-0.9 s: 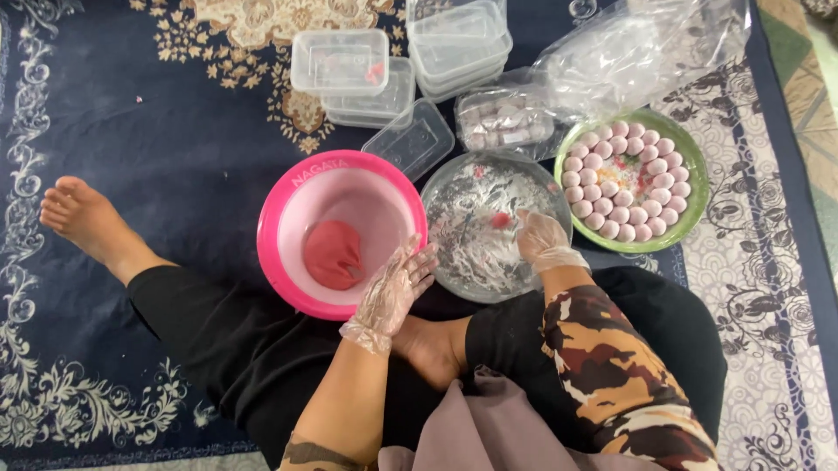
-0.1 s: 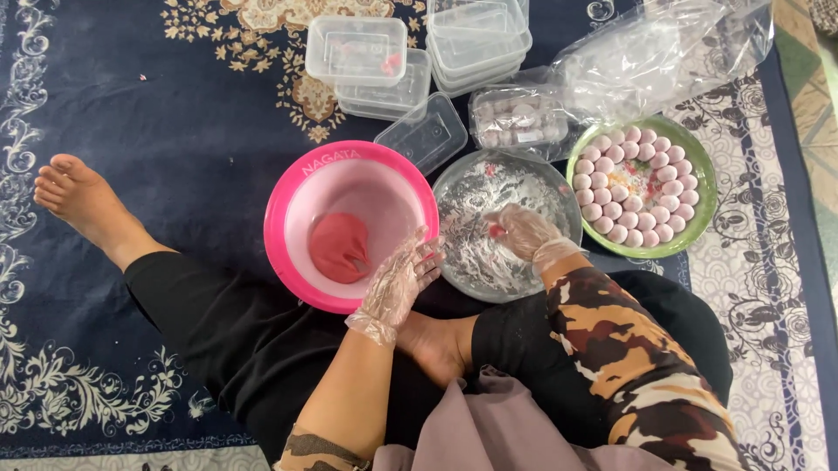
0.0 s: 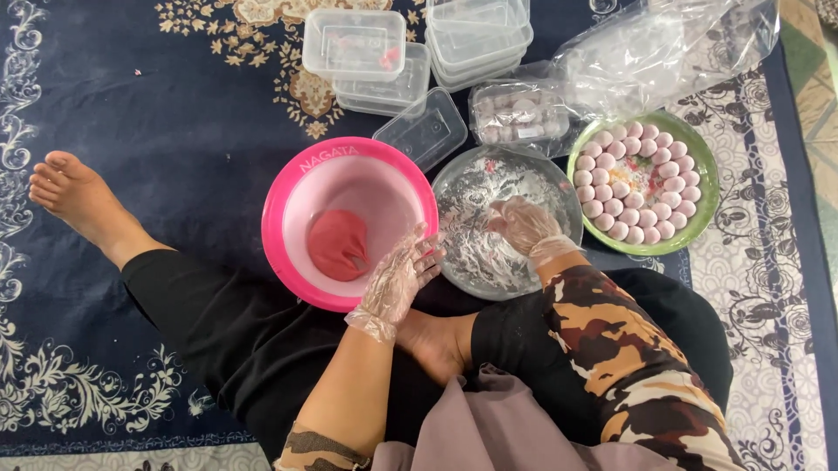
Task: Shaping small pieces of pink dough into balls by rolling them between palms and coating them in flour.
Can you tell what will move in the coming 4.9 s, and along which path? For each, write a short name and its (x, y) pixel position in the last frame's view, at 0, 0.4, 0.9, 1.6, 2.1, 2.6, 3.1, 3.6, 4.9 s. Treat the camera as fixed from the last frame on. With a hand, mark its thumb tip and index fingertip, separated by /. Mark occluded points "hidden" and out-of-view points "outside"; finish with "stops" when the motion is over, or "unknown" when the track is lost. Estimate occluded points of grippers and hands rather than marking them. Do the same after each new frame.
small pink dough ball: (498, 222) (487, 227) (478, 217) (492, 210) (500, 206) (503, 205) (511, 201) (517, 210) (475, 228)
right hand: (488, 225)/(485, 210) (479, 229)/(485, 219) (470, 226)/(479, 210) (488, 227)/(485, 212) (495, 219)/(498, 199) (495, 220)/(497, 209) (502, 201)/(499, 190) (514, 219)/(509, 201) (478, 220)/(479, 218)

